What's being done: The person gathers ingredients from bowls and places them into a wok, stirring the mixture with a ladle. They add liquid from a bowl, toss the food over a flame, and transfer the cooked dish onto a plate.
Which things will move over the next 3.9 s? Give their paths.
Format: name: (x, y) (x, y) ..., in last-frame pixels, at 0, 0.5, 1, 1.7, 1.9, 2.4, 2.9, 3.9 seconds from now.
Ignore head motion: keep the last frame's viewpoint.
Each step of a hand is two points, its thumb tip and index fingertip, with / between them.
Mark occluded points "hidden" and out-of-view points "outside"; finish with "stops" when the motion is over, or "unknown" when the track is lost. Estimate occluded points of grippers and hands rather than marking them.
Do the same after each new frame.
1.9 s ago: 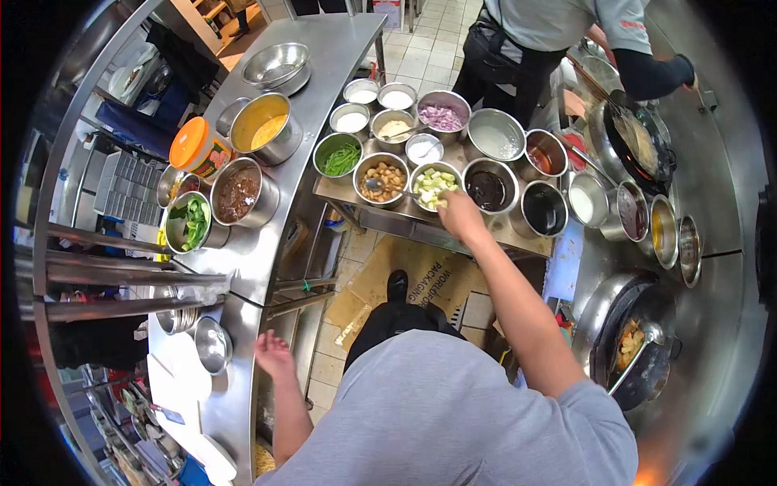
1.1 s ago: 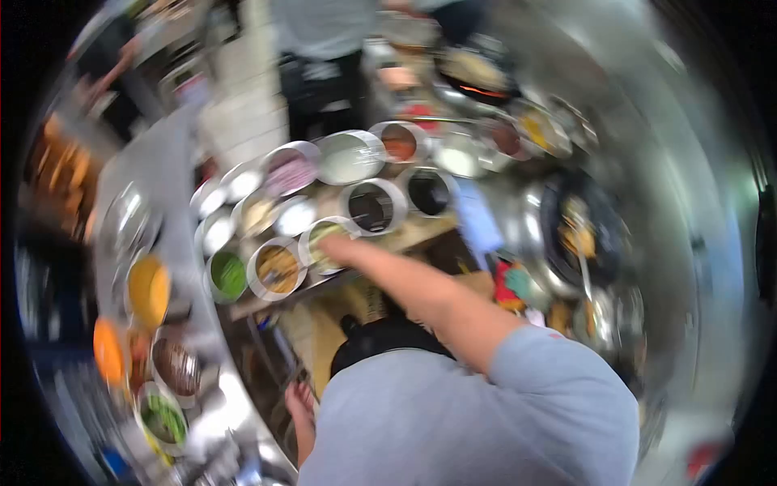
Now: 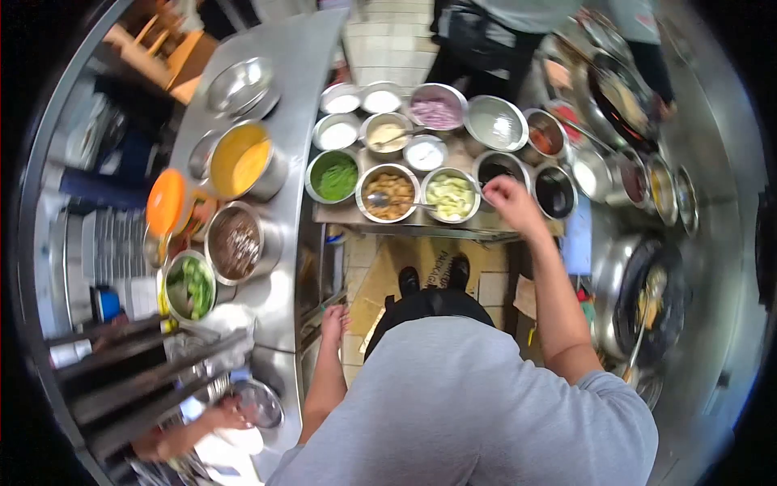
small metal spoon: (393, 202) (386, 193) (395, 193) (522, 206) (654, 261) (620, 230) (419, 188) (391, 197)
spoonful of golden fried pieces: hidden hidden (383, 200) (501, 189) (646, 239) hidden hidden hidden
left hand: (340, 304)/(341, 304) (354, 359)/(355, 360) (346, 338)/(347, 337) (351, 302)/(350, 305) (367, 282)/(365, 286) (373, 288)/(373, 289) (369, 313)/(370, 312) (420, 291)/(417, 293)
right hand: (486, 189)/(487, 186) (396, 174)/(394, 176) (407, 176)/(398, 182) (566, 227)/(553, 218) (671, 303)/(664, 289) (652, 255)/(637, 243) (464, 189)/(450, 187) (641, 259)/(644, 253)

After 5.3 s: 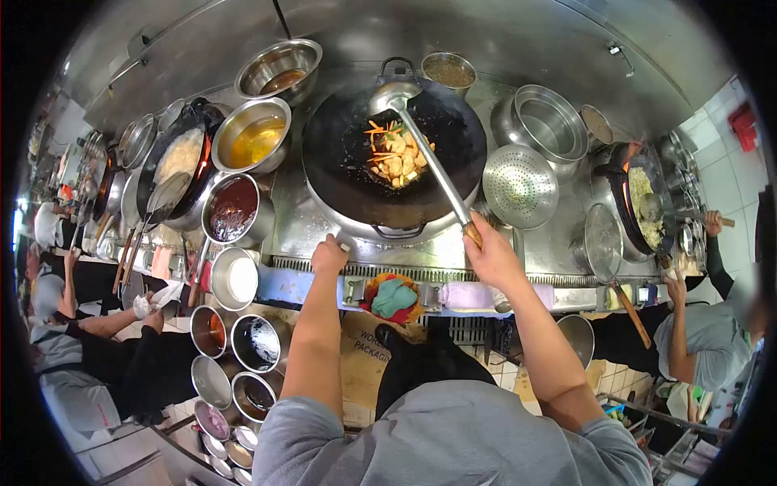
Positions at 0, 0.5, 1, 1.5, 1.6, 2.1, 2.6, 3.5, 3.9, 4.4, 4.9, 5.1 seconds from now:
long steel ladle with wooden handle: (429, 156) (458, 143) (464, 73) (559, 104) (573, 128) (580, 102) (578, 85) (302, 274) (280, 292) (281, 299) (285, 300) (333, 266)
left hand: (344, 245)/(333, 239) (325, 240)/(318, 235) (373, 267)/(366, 259) (378, 408)/(376, 408) (373, 404)/(371, 402) (364, 361)/(359, 353) (358, 367)/(362, 376) (239, 305)/(210, 311) (249, 304)/(217, 310) (250, 301)/(215, 305) (228, 327)/(207, 330) (280, 338)/(271, 332)
right hand: (466, 236)/(472, 213) (503, 226)/(499, 210) (471, 89)/(469, 89) (580, 165)/(584, 151) (583, 182)/(585, 174) (609, 99)/(608, 102) (579, 142)/(574, 141) (378, 364)/(368, 335) (339, 347)/(326, 321) (334, 354)/(326, 326) (336, 345)/(318, 340) (417, 336)/(389, 326)

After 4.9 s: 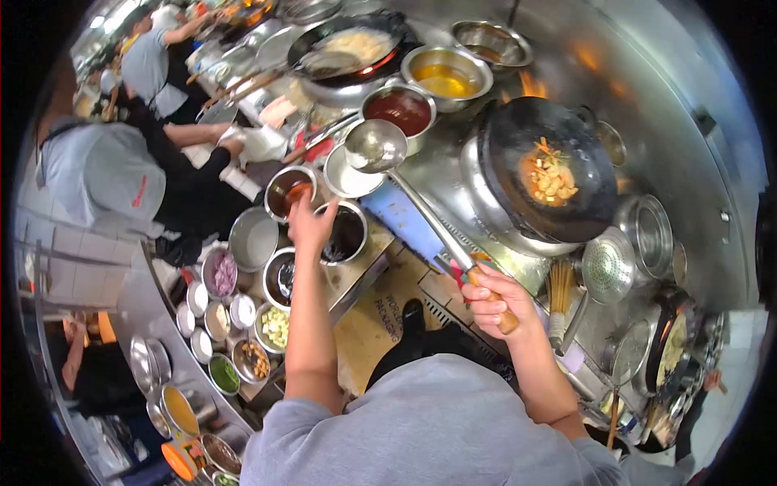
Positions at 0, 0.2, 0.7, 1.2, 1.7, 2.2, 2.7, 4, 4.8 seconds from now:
long steel ladle with wooden handle: (425, 213) (524, 220) (626, 216) (575, 213) (564, 221) (570, 224) (587, 224) (573, 232) (598, 232)
black wok: (550, 169) (550, 169) (550, 169) (550, 169) (550, 169) (550, 169) (550, 169) (553, 167) (533, 207)
green cloth: (479, 278) (479, 278) (489, 281) (460, 271) (419, 279) (441, 273) (426, 275) (514, 218) (493, 281)
stir-fried chicken and vegetables: (550, 175) (550, 175) (550, 175) (546, 174) (546, 178) (552, 175) (546, 179) (540, 185) (564, 155)
left hand: (336, 200)/(306, 188) (378, 242)/(367, 233) (484, 294)/(498, 260) (471, 278)/(476, 274) (437, 279)/(443, 280) (457, 274)/(462, 276) (442, 275)/(445, 278) (533, 212)/(530, 215) (522, 272)/(518, 274)
right hand: (480, 272)/(461, 260) (565, 298)/(547, 279) (609, 296)/(616, 270) (556, 268)/(560, 255) (554, 289)/(561, 270) (565, 306)/(571, 289) (576, 295)/(587, 274) (566, 319)/(578, 297) (600, 321)/(613, 292)

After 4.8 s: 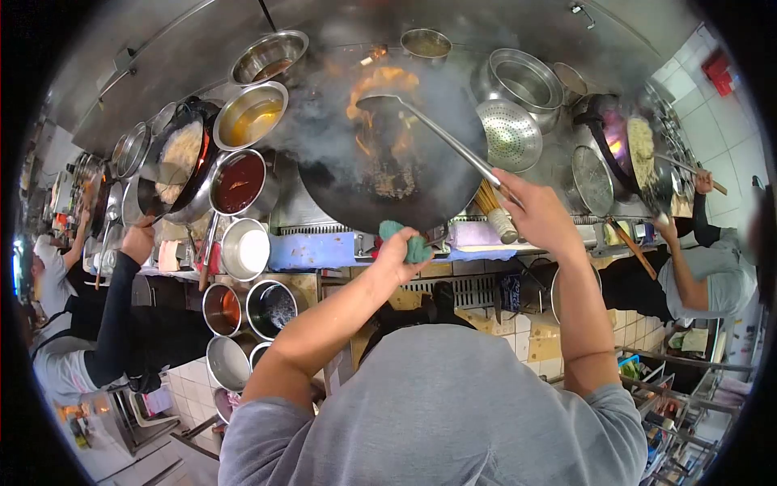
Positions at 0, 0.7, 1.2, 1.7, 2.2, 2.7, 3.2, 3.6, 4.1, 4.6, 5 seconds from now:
long steel ladle with wooden handle: (437, 131) (434, 129) (461, 178) (449, 160) (431, 127) (455, 180) (431, 141) (453, 198) (434, 140) (427, 146) (469, 133)
black wok: (388, 156) (394, 146) (394, 131) (389, 120) (393, 130) (388, 106) (387, 123) (386, 128) (394, 145) (390, 122) (388, 128)
green cloth: (407, 242) (405, 236) (402, 191) (397, 189) (407, 222) (400, 174) (400, 205) (400, 210) (408, 231) (402, 205) (404, 194)
stir-fried chicken and vegetables: (382, 91) (387, 70) (386, 139) (379, 113) (382, 79) (380, 103) (376, 107) (366, 129) (381, 77) (374, 109) (375, 124)
left hand: (417, 217)/(417, 220) (413, 215)/(414, 218) (405, 170)/(410, 178) (400, 172)/(402, 177) (413, 208)/(416, 212) (405, 157)/(406, 163) (409, 191)/(412, 195) (407, 192)/(410, 197) (415, 211)/(417, 207) (407, 188)/(413, 192) (413, 175)/(416, 180)
right hand: (511, 198)/(499, 164) (498, 199)/(488, 170) (560, 243)/(545, 213) (533, 231)/(523, 197) (498, 189)/(488, 166) (526, 263)/(518, 234) (498, 204)/(489, 179) (548, 275)/(540, 236) (502, 212)/(494, 179) (497, 207)/(485, 185) (537, 213)/(533, 180)

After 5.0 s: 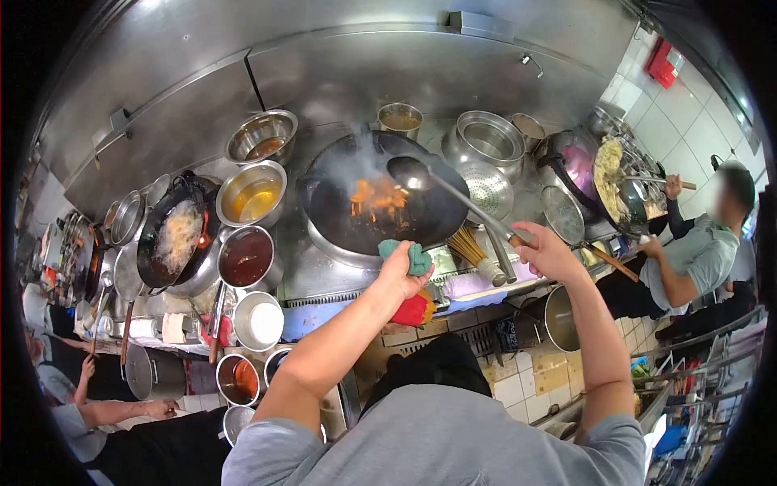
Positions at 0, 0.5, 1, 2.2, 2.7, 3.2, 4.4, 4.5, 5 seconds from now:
long steel ladle with wooden handle: (458, 197) (449, 220) (456, 253) outside outside outside (534, 451) (531, 450) (549, 452)
black wok: (388, 200) (407, 206) (401, 205) (573, 435) (569, 435) (563, 436) (545, 425) stops
green cloth: (408, 256) (406, 271) (400, 286) (531, 414) (533, 409) (527, 415) (514, 407) stops
stir-fried chicken and vegetables: (378, 198) (406, 200) (406, 200) (617, 482) outside stops
left hand: (413, 238)/(416, 243) (410, 256)/(409, 258) (411, 275)/(409, 276) (536, 420)/(531, 419) (535, 417)/(531, 416) (530, 423)/(527, 422) (519, 415)/(516, 411) stops
right hand: (521, 249)/(513, 225) (493, 230)/(491, 235) (495, 324)/(484, 307) outside outside outside outside/(500, 484) (502, 485)/(501, 475) (512, 470)/(523, 471)

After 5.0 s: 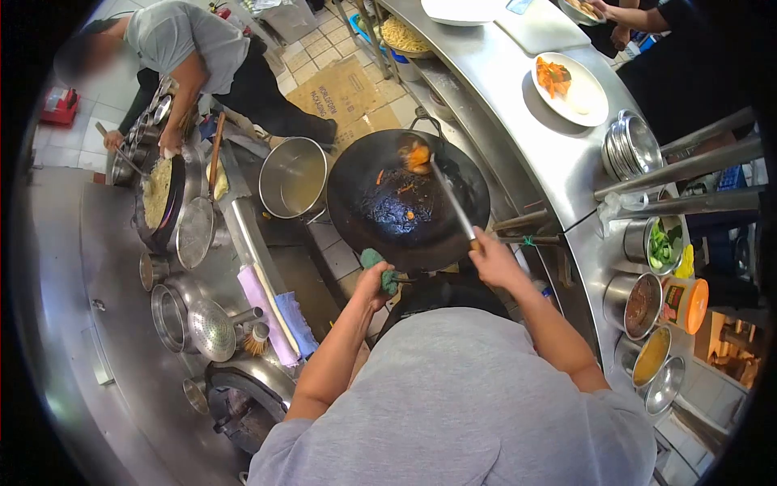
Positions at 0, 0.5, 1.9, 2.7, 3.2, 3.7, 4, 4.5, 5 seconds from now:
long steel ladle with wooden handle: (446, 190) (421, 233) (438, 216) (618, 103) (619, 120) (615, 119) (609, 125) (611, 124) (610, 117)
black wok: (408, 200) (396, 205) (392, 200) (459, 88) (494, 62) (493, 46) (482, 48) (473, 56) (478, 49)
green cloth: (381, 272) (367, 267) (359, 254) (400, 188) (446, 142) (446, 132) (438, 133) (436, 133) (442, 122)
chicken pieces with red onion and pepper: (700, 87) (700, 87) (700, 87) (700, 87) (653, 78) (652, 60) (640, 58) (595, 57) (590, 59)
left hand: (391, 263)/(388, 262) (376, 257)/(371, 257) (371, 249)/(368, 245) (412, 173)/(410, 179) (458, 125)/(456, 129) (457, 115)/(457, 124) (450, 114)/(451, 123) (448, 115)/(447, 120) (455, 104)/(453, 108)
right hand: (473, 248)/(477, 223) (477, 268)/(463, 259) (531, 275)/(506, 260) (633, 178)/(636, 154) (618, 209)/(628, 185) (613, 214)/(624, 190) (608, 217)/(621, 193) (616, 223)/(628, 198) (617, 219)/(629, 191)

